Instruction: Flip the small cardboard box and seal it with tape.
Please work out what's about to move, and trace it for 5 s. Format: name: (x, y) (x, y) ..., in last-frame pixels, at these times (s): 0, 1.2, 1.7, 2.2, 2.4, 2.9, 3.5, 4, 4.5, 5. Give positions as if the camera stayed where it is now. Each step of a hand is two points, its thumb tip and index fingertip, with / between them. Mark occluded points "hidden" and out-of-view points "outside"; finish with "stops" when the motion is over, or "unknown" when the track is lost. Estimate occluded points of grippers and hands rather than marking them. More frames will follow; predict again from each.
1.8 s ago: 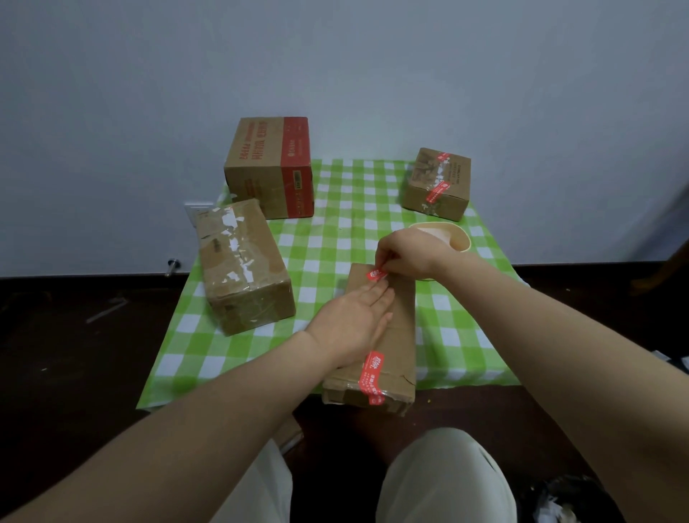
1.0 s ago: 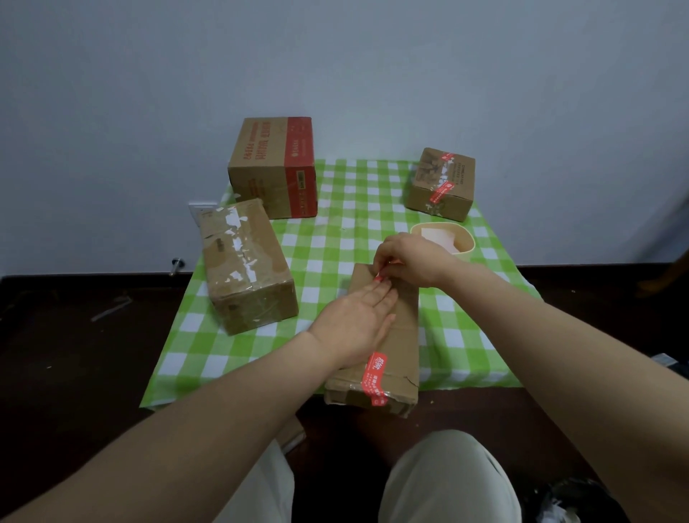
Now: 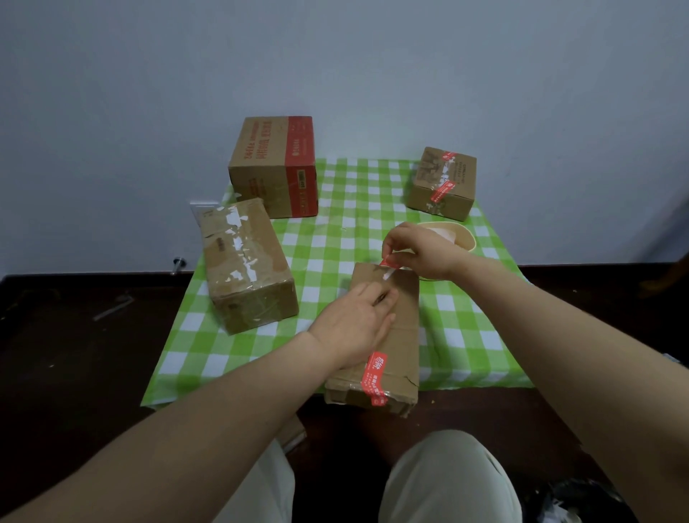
long plain cardboard box: (378, 336) (378, 336) (379, 335) (390, 324) (386, 316) (376, 318) stops
red tape sticker: (388, 263) (394, 264) (405, 247) (435, 266) (472, 263) (422, 269) (411, 282) (393, 283) (386, 278) (379, 292)
red tape sticker: (375, 377) (375, 377) (375, 377) (351, 375) hidden hidden hidden (340, 315) stops
left hand: (396, 310)/(399, 279) (397, 310)/(399, 280) (398, 309)/(397, 271) (418, 359)/(384, 262) (390, 340)/(401, 270) (441, 286)/(402, 252) (425, 267)/(397, 267) (369, 282)/(376, 275) (371, 278)/(367, 267) (370, 286)/(361, 280)
right hand: (385, 260)/(384, 257) (395, 256)/(387, 256) (399, 240)/(401, 248) (428, 267)/(437, 272) (462, 269)/(461, 275) (418, 284)/(427, 280) (405, 299)/(412, 276) (411, 280)/(405, 272) (408, 273)/(407, 257) (395, 280)/(396, 266)

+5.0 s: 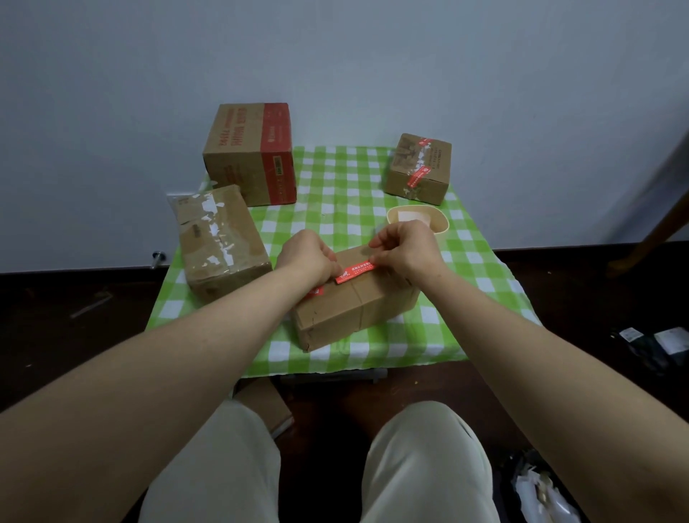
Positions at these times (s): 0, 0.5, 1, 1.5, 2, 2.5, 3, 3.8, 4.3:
long plain cardboard box: (353, 297) (353, 297) (353, 297) (353, 297) (353, 297) (353, 297) (353, 297) (347, 294) (337, 296)
red tape sticker: (354, 272) (353, 274) (362, 269) (327, 260) stops
left hand: (346, 267)/(337, 262) (344, 270)/(335, 265) (344, 265)/(351, 251) (351, 324)/(354, 262) (359, 330)/(360, 259) (345, 329)/(351, 265) (344, 325)/(355, 271) (344, 330)/(353, 268) (318, 321)/(293, 248)
right hand: (370, 261)/(371, 248) (369, 263)/(369, 251) (397, 261)/(375, 244) (394, 309)/(368, 254) (384, 316)/(354, 261) (410, 304)/(376, 255) (406, 306)/(373, 255) (374, 322)/(344, 266) (380, 309)/(367, 243)

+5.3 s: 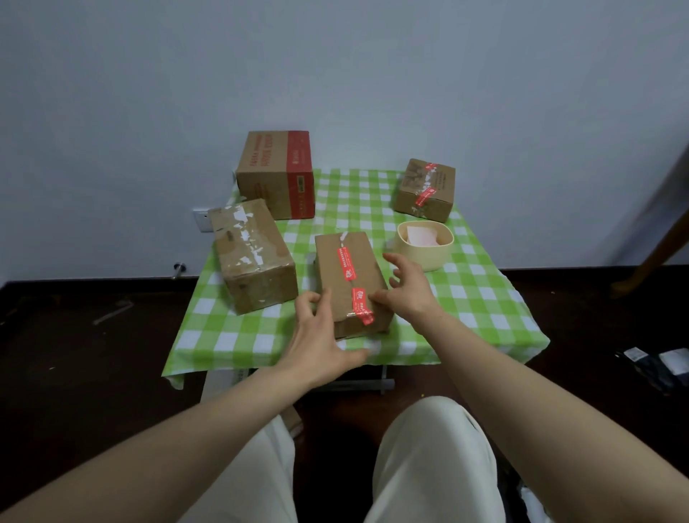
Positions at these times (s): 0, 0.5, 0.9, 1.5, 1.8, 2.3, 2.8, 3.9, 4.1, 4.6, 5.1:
red tape sticker: (362, 305) (362, 305) (362, 305) (360, 306) (360, 307) (361, 305) (361, 306) (364, 317) (367, 318) (391, 283) (393, 285)
left hand: (371, 347)/(329, 282) (364, 321)/(352, 272) (360, 318)/(350, 273) (359, 319)/(351, 273) (359, 320)/(350, 273) (359, 321)/(351, 274) (359, 321)/(351, 274) (358, 320)/(351, 274) (358, 321)/(350, 274) (375, 309)/(361, 274) (368, 319)/(359, 274)
right hand: (374, 293)/(381, 254) (367, 281)/(365, 284) (368, 280)/(365, 285) (366, 277)/(366, 284) (361, 287)/(363, 292) (364, 279)/(365, 279) (366, 285)/(368, 284) (363, 320)/(361, 281) (361, 321)/(362, 285) (402, 303)/(403, 272) (398, 307)/(401, 275)

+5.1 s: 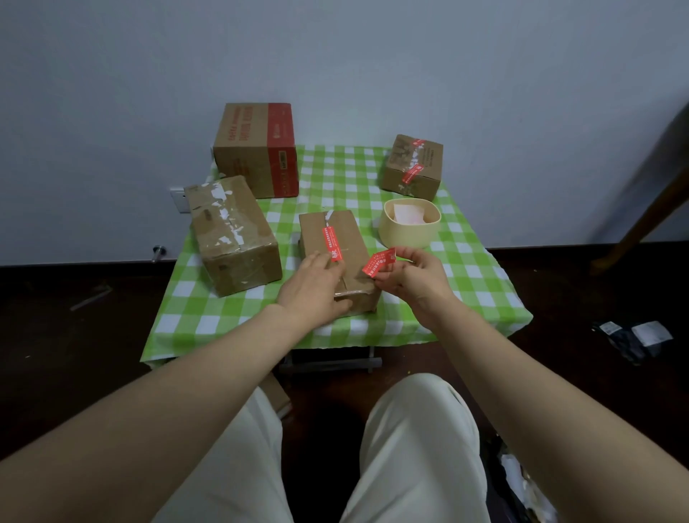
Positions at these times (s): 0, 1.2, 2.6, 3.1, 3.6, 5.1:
long plain cardboard box: (338, 262) (338, 262) (338, 262) (338, 262) (338, 262) (340, 219)
red tape sticker: (379, 263) (370, 262) (365, 248) (373, 229) (418, 203) hidden
left hand: (353, 299)/(344, 253) (362, 264)/(369, 232) (359, 243)/(364, 234) (368, 230)/(370, 221) (357, 203)/(368, 203) (306, 209)/(313, 219)
right hand: (383, 286)/(387, 254) (377, 251)/(373, 250) (367, 247)/(371, 240) (375, 228)/(380, 215) (420, 200)/(431, 191) (370, 202)/(338, 211)

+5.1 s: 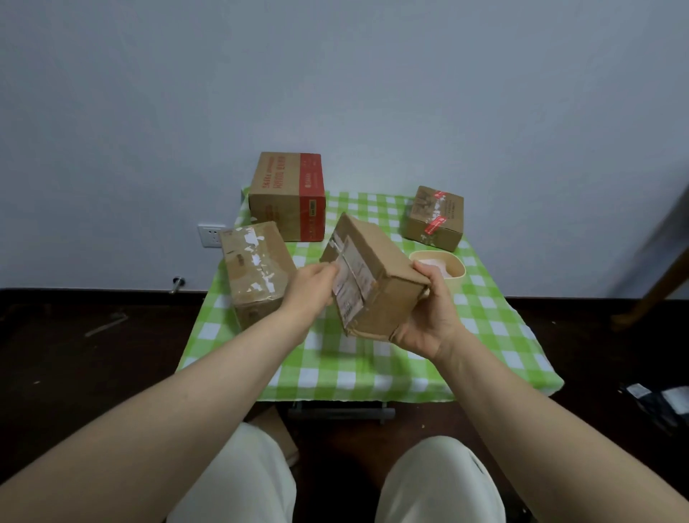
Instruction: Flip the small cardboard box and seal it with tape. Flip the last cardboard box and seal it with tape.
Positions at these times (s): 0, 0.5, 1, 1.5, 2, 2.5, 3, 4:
long plain cardboard box: (375, 277) (389, 265) (372, 214) (365, 207) (369, 223) stops
cardboard box with clear tape and white label scraps: (258, 272) (258, 272) (258, 272) (258, 272) (258, 272) (264, 268) (351, 221) (377, 185)
red tape sticker: hidden hidden (378, 190) (362, 187) (352, 191) (352, 191) hidden hidden
left hand: (340, 263)/(345, 272) (353, 264)/(364, 272) (321, 210)/(325, 213) (297, 199)/(306, 197) (233, 229)/(233, 216) (215, 245)/(215, 246) (323, 204)/(338, 230) (304, 176)/(308, 174)
right hand: (406, 262)/(372, 268) (426, 258)/(388, 256) (359, 201)/(384, 205) (345, 201)/(377, 197) (285, 242)/(307, 225) (243, 271)/(281, 254) (394, 232)/(355, 240) (379, 175)/(392, 191)

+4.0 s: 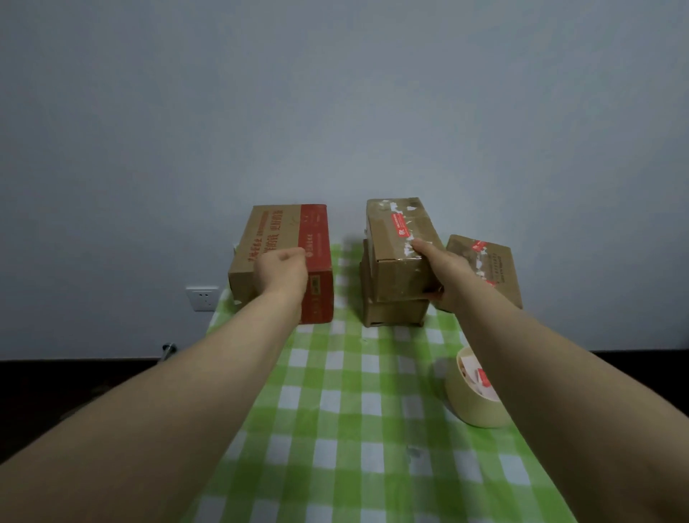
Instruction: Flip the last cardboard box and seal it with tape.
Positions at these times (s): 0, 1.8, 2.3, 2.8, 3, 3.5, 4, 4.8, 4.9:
large red and brown cardboard box: (282, 260) (291, 255) (295, 250) (295, 257) stops
small flat printed cardboard box: (484, 272) (484, 272) (484, 272) (484, 272) (484, 272) (481, 278) (510, 249) (302, 502) (306, 519)
left hand: (301, 249)/(308, 245) (250, 276)/(270, 275) (252, 268)/(270, 269) outside outside (401, 309)/(415, 305) (391, 302)/(389, 285) (278, 497)/(274, 479) (269, 516)/(259, 480)
right hand: (406, 239)/(422, 255) (266, 258)/(260, 232) (292, 299)/(269, 239) unknown

